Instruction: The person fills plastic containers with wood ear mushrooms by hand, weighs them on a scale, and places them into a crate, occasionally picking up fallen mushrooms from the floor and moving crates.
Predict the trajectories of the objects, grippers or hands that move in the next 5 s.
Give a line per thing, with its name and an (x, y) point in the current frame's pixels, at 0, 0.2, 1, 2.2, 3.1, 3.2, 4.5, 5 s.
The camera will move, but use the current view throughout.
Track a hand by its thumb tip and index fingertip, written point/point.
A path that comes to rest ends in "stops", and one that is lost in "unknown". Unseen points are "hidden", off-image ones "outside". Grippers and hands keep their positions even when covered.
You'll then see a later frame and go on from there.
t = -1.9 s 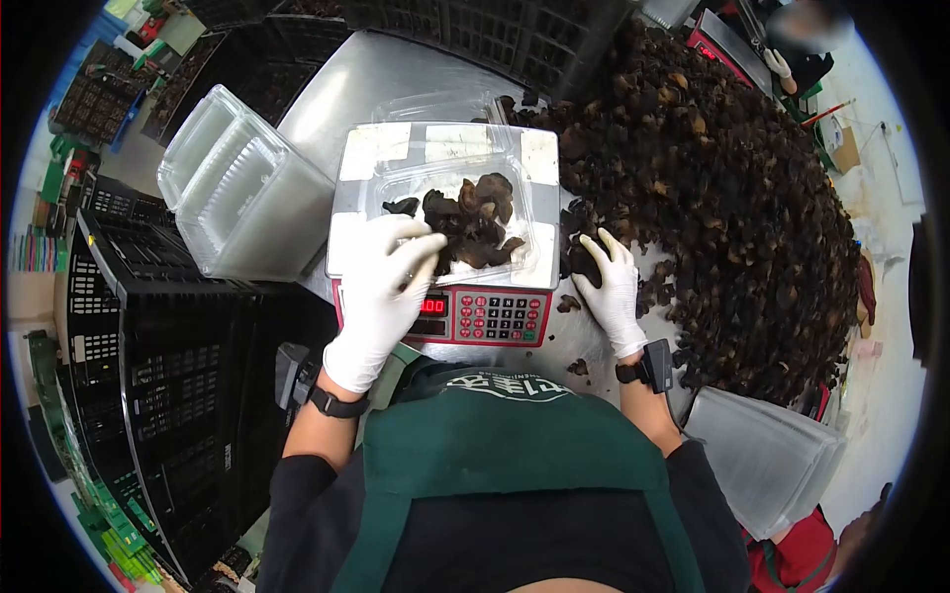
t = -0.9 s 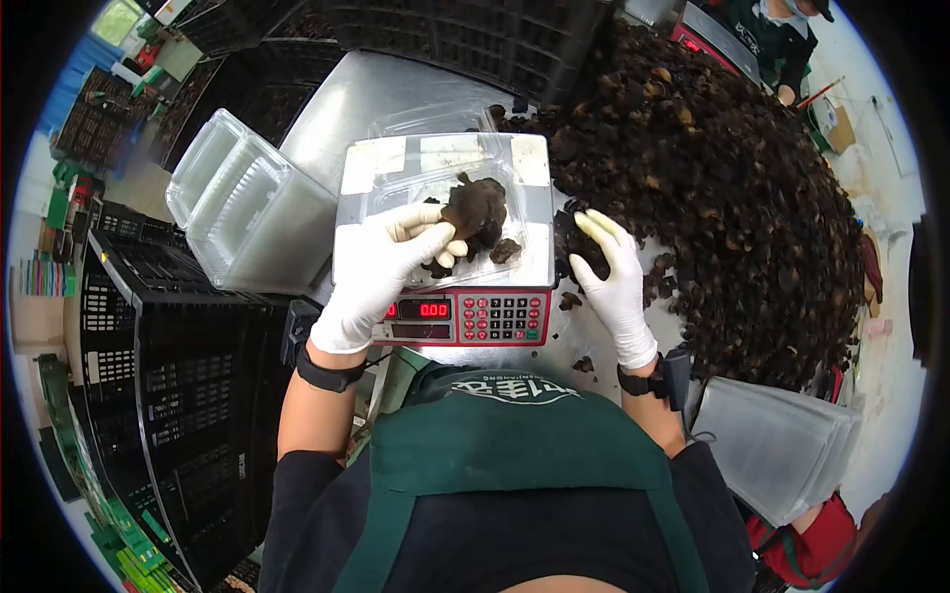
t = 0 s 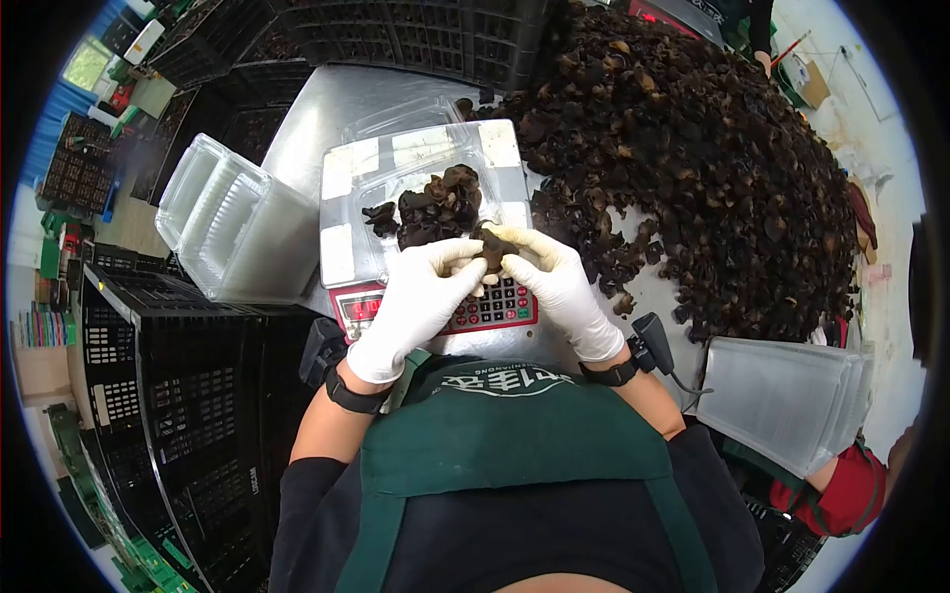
left hand: (479, 263)/(490, 250) (481, 268)/(495, 248) (480, 280)/(487, 263) (384, 249)/(392, 208) (348, 265)/(351, 226) (339, 270)/(338, 235) (315, 269)/(309, 234) (321, 268)/(319, 234)
right hand: (504, 260)/(491, 226) (506, 260)/(494, 228) (505, 276)/(492, 246) (600, 207)/(603, 199) (597, 193)/(600, 188) (601, 187)/(602, 183) (619, 245)/(621, 220) (627, 228)/(627, 217)

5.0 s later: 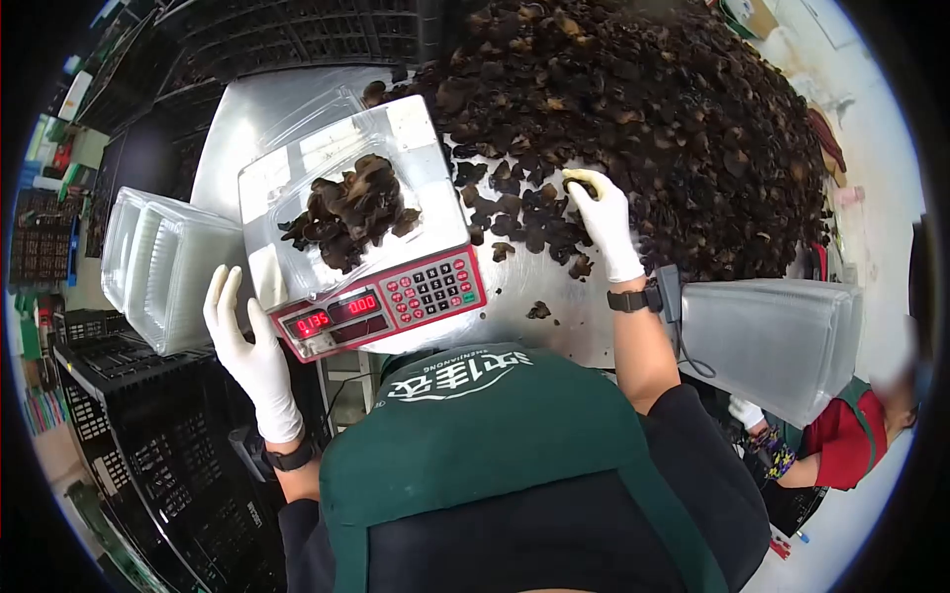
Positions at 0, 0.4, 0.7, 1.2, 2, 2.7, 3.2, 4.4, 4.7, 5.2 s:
handful of wood ear mushrooms: hidden hidden (569, 221) (550, 208) (326, 225) (320, 227) (320, 227) hidden hidden hidden
small round wood ear mushroom piece: hidden hidden hidden hidden hidden hidden hidden (541, 202) (532, 202) (378, 145)
right hand: (569, 186)/(567, 174) (550, 188)/(550, 183) (553, 179)/(549, 174) (537, 191)/(538, 184) (328, 254)/(286, 212) (545, 227)/(541, 204) (571, 192)/(563, 184) (541, 213)/(536, 204) (537, 214)/(537, 199) (391, 172)/(395, 154)

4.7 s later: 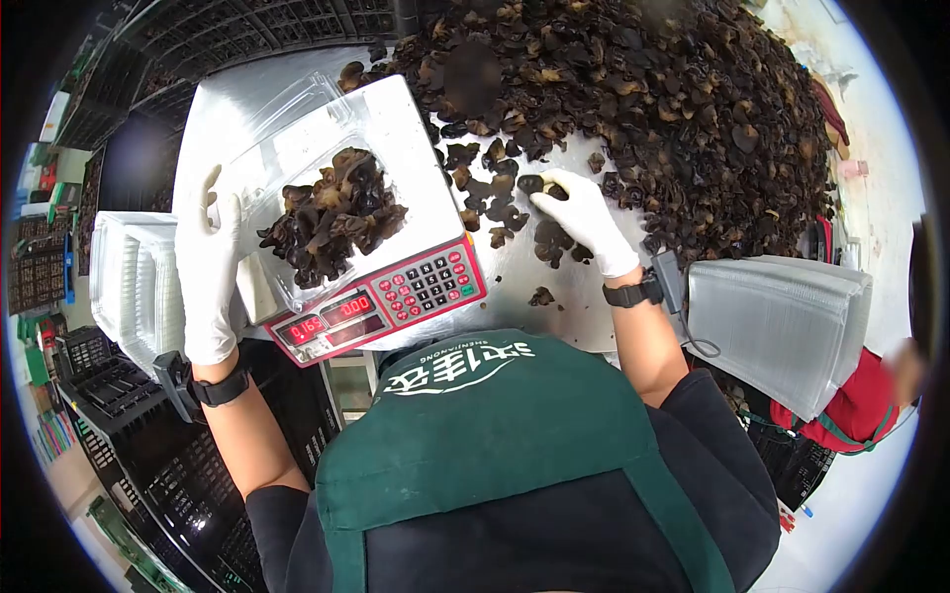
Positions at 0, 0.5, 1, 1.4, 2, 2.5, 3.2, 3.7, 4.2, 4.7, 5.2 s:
clear plastic clamshell container: (322, 205) (322, 205) (322, 205) (322, 205) (322, 205) (322, 205) (320, 206) (324, 222) (326, 212) (313, 308) (148, 539)
small round wood ear mushroom piece: (530, 184) (353, 140) (329, 154) hidden hidden hidden hidden hidden hidden hidden hidden
left hand: (234, 194)/(218, 166) (249, 194)/(235, 159) (253, 198)/(241, 162) (267, 186)/(262, 148) (253, 196)/(249, 158) (236, 205)/(229, 168) (221, 169)/(203, 148) (240, 289)/(232, 247) (295, 304)/(261, 259) (252, 469)/(189, 387) outside/(153, 585)
right hand: (536, 196)/(535, 179) (369, 171)/(373, 148) (562, 192)/(550, 173) (598, 200)/(557, 197) (588, 263)/(578, 261) (510, 195)/(498, 177) (316, 170)/(294, 158) (438, 162)/(425, 137) (399, 203)/(392, 169) (379, 296)/(338, 216) (291, 300)/(275, 235)

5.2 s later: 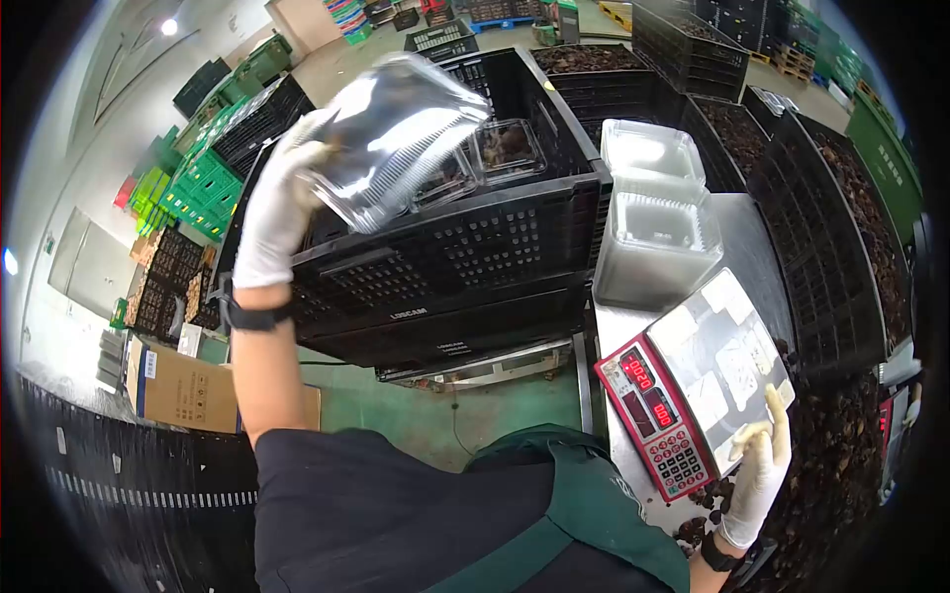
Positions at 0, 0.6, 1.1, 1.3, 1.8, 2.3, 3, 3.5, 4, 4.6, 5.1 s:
small bunch of wood ear mushrooms: hidden hidden (708, 544) (708, 544) (701, 535) (759, 503) (737, 392) stops
left hand: (319, 147)/(338, 121) (636, 253)/(662, 207) (678, 236)/(674, 225) (699, 220)/(697, 205) (711, 419)/(734, 419) (705, 409)/(720, 406) (704, 419)/(722, 421) (706, 420)/(724, 422) (707, 421)/(726, 421) (707, 423)/(727, 427) (711, 428)/(733, 432)
right hand: (763, 423)/(769, 391) (759, 488)/(761, 467) (683, 583)/(704, 580) (702, 552)/(731, 547) (697, 528)/(714, 524) (767, 495)/(767, 495) (727, 473)/(752, 457) (776, 446)/(791, 436) (762, 466)/(776, 456) (724, 548)/(757, 557) (746, 520)/(764, 516)

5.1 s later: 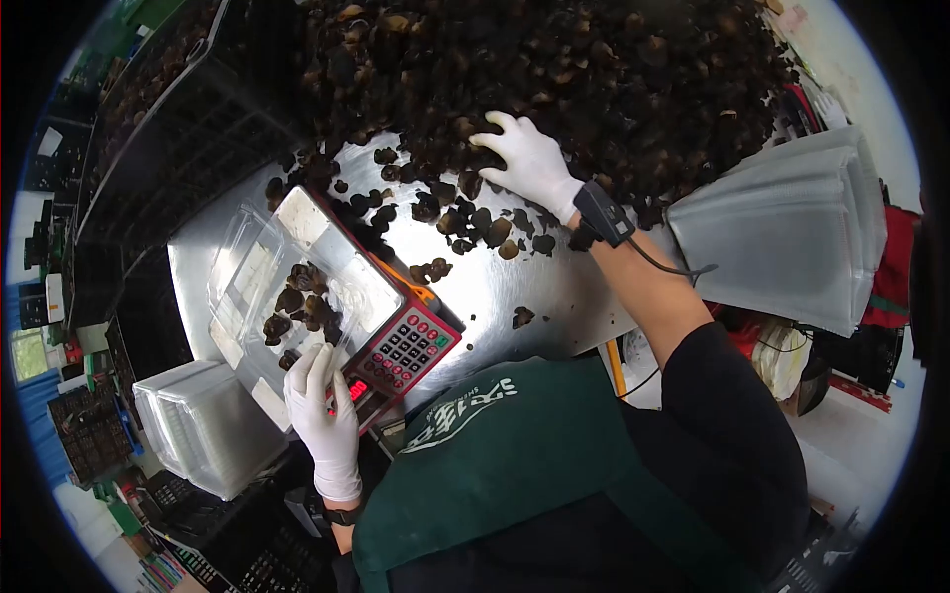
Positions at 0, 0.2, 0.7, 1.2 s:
clear plastic clamshell container: (287, 302) (284, 296) (285, 300) (266, 343)
large handful of wood ear mushrooms: (487, 160) (506, 156) (480, 149) (276, 350)
left hand: (332, 375)/(325, 350) (313, 374)/(304, 351) (291, 375)/(281, 356) (296, 377)/(241, 354)
right hand: (489, 171)/(482, 141) (502, 162)/(504, 143) (480, 97)/(453, 114) (301, 362)/(253, 340)

